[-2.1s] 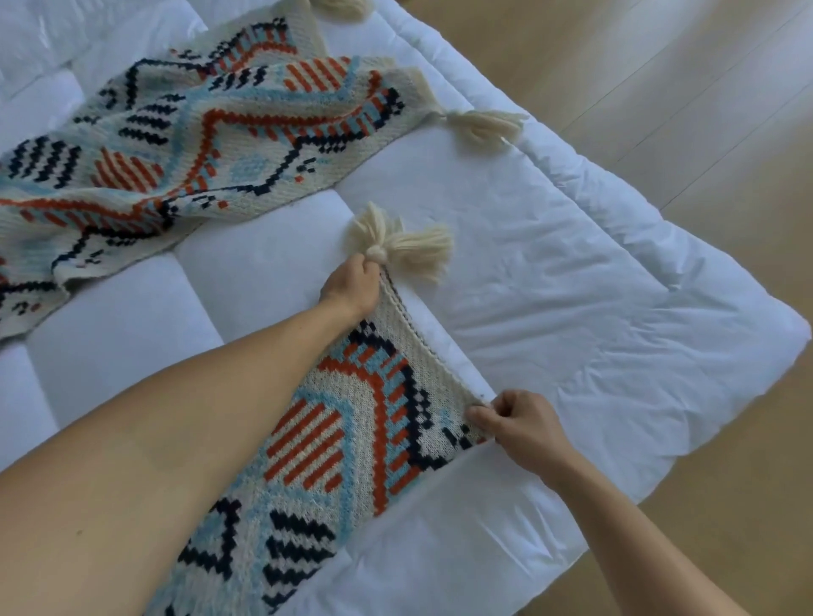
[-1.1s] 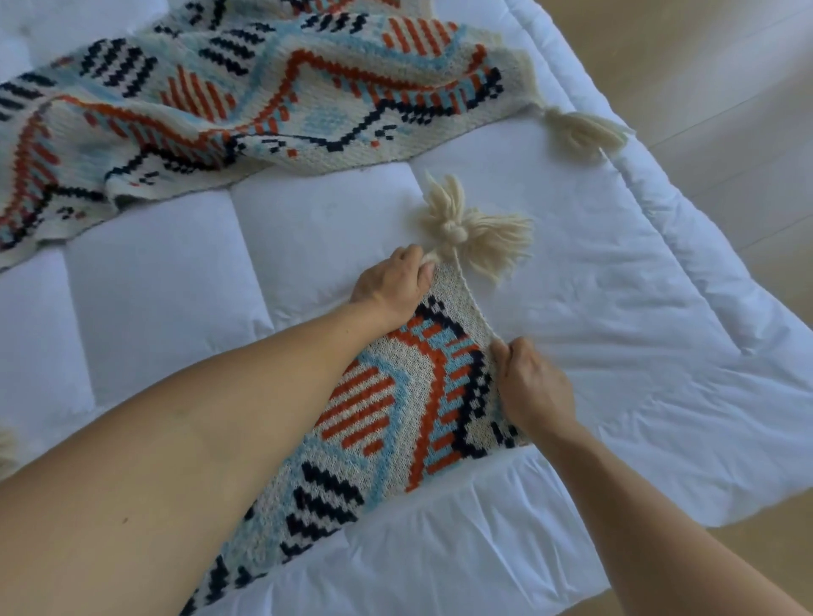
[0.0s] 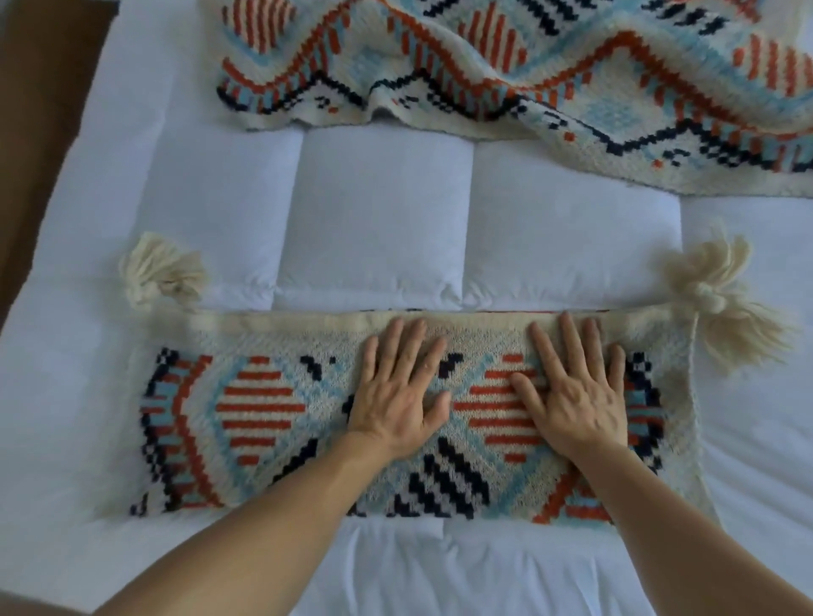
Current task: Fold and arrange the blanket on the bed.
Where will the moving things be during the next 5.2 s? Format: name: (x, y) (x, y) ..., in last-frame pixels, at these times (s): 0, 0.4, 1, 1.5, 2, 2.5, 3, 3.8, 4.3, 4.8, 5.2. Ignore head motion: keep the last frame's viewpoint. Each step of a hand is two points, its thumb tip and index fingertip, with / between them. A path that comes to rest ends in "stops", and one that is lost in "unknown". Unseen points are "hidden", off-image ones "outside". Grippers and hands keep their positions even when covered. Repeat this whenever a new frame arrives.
patterned knit blanket with tassels: (426, 419) (394, 415) (394, 416) (411, 418) (404, 423) (387, 412) (364, 412) (347, 421) (356, 431) stops
left hand: (444, 389)/(432, 332) (367, 382)/(345, 324) (436, 509)/(433, 398) (432, 483)/(415, 384) (373, 396)/(360, 343) (290, 382)/(278, 333) (151, 326)/(122, 315) (140, 377)/(150, 395) (131, 436)/(112, 453) (280, 479)/(245, 398) (220, 485)/(191, 404)
right hand: (517, 374)/(542, 321) (509, 373)/(542, 320) (468, 496)/(489, 400) (563, 468)/(595, 396) (419, 401)/(432, 340) (319, 382)/(336, 324) (261, 345)/(289, 299) (257, 407)/(272, 358) (280, 447)/(301, 388) (280, 454)/(296, 395) (272, 454)/(291, 392)

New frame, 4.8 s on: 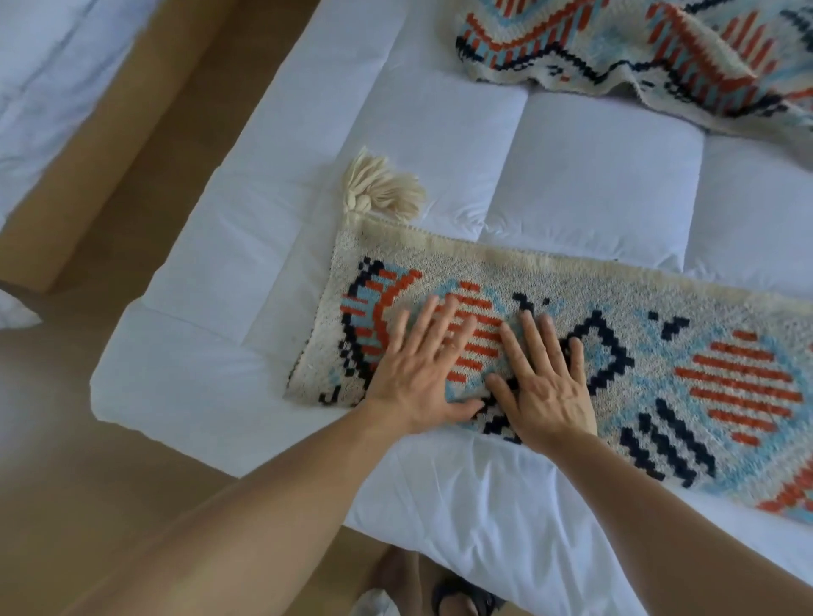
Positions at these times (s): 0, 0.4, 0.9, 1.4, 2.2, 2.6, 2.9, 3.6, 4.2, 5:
patterned knit blanket with tassels: (602, 362) (599, 361) (584, 344) (579, 348) (598, 338) (680, 348) (736, 386) (797, 400) (790, 393) (766, 394)
left hand: (481, 399)/(464, 312) (425, 388)/(406, 306) (386, 274)/(378, 233) (361, 232)/(346, 233) (420, 181)/(436, 175) (647, 182)/(639, 191) outside/(786, 260) outside outside (778, 363)/(757, 303)
right hand: (491, 373)/(509, 323) (480, 372)/(504, 318) (453, 300)/(482, 255) (320, 404)/(328, 338) (390, 341)/(402, 317) (637, 427)/(637, 458) (730, 483)/(752, 492) outside outside outside

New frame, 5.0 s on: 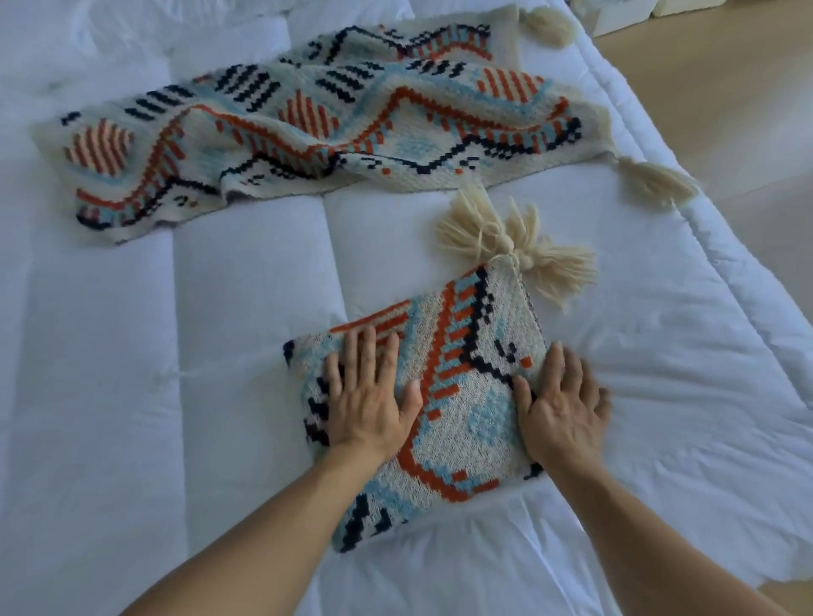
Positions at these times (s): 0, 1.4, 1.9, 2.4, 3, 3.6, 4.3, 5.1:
patterned knit blanket with tassels: (426, 400) (448, 404) (438, 406) (439, 403) (439, 400) (439, 402) (438, 402) (436, 408)
left hand: (413, 377)/(387, 332) (377, 372)/(340, 338) (340, 352)/(336, 337) (340, 359)/(316, 357) (338, 363)/(322, 361) (322, 352)/(287, 345) (370, 525)/(324, 474) (369, 544)/(323, 468)
right hand: (520, 373)/(558, 342) (458, 310)/(481, 263) (405, 330)/(408, 299) (421, 336)/(439, 309) (418, 312)/(450, 298) (426, 308)/(439, 272) (520, 406)/(563, 370) (543, 405)/(566, 374)

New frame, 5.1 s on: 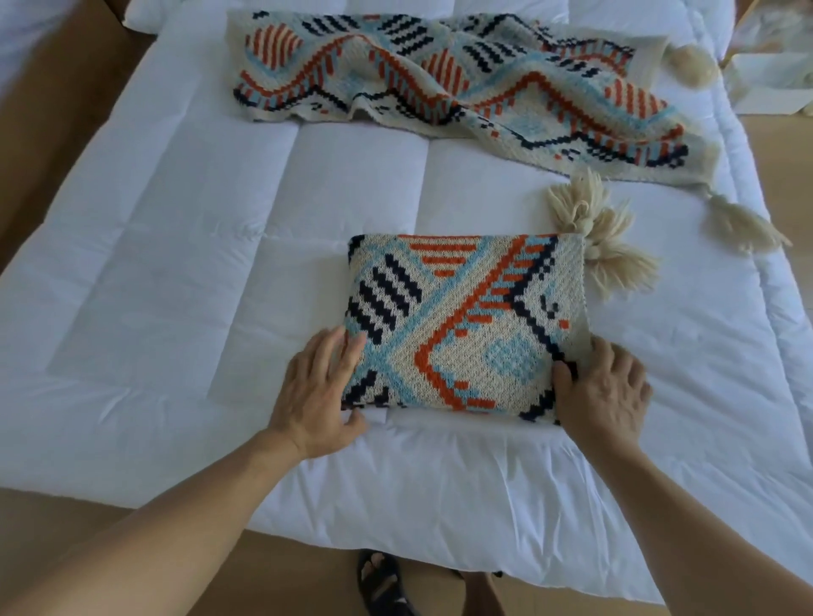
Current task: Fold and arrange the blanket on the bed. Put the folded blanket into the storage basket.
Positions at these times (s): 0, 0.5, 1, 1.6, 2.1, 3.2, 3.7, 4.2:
patterned knit blanket with tassels: (465, 324) (464, 326) (461, 327) (467, 324) (526, 247) hidden hidden hidden
left hand: (366, 409)/(357, 327) (421, 345)/(407, 301) (399, 304)/(379, 302) (393, 294)/(388, 299) (392, 146)/(400, 167) unknown
right hand: (558, 361)/(589, 346) (491, 347)/(511, 306) (520, 301)/(574, 292) (555, 294)/(564, 298) (743, 189)/(747, 218) unknown

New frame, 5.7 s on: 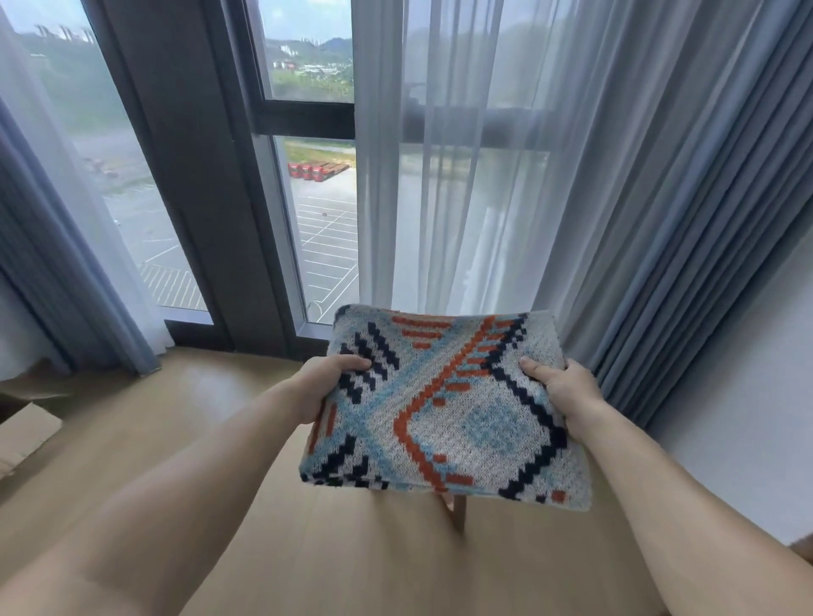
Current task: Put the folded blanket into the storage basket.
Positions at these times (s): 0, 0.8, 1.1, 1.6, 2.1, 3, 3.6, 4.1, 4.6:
patterned knit blanket with tassels: (447, 400) (403, 353) (423, 358) (464, 369) (465, 371) (470, 382) (461, 401) (462, 398) (466, 395)
left hand: (373, 367)/(363, 374) (361, 338)/(357, 349) (384, 340)/(380, 352) (425, 357)/(415, 362) (425, 358)/(405, 367) (453, 380)/(447, 357) (444, 411)/(432, 390) (438, 397)/(419, 376) (438, 392)/(425, 370)
right hand: (513, 357)/(534, 358) (448, 336)/(468, 343) (460, 345)/(476, 363) (500, 354)/(515, 364) (500, 359)/(523, 354) (479, 391)/(490, 373) (475, 397)/(488, 377) (480, 385)/(491, 371) (477, 384)/(489, 370)

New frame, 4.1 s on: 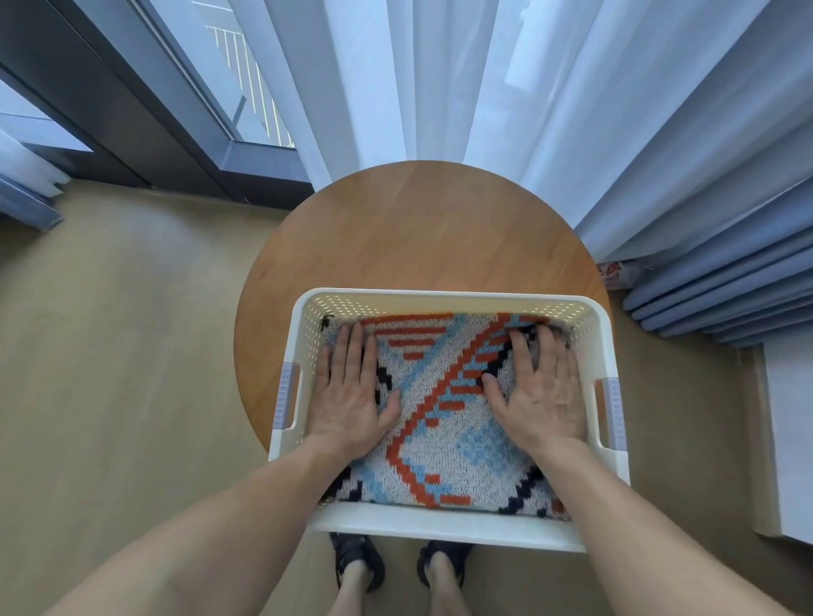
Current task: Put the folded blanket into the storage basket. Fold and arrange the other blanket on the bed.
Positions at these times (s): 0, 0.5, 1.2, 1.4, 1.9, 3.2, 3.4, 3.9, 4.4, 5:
patterned knit blanket with tassels: (442, 413) (447, 419) (403, 568) (403, 568) hidden hidden hidden hidden hidden hidden
left hand: (397, 387)/(364, 334) (394, 391)/(371, 332) outside/(1, 545) outside unknown
right hand: (488, 371)/(518, 328) (481, 375)/(515, 327) (219, 512)/(264, 474) outside unknown

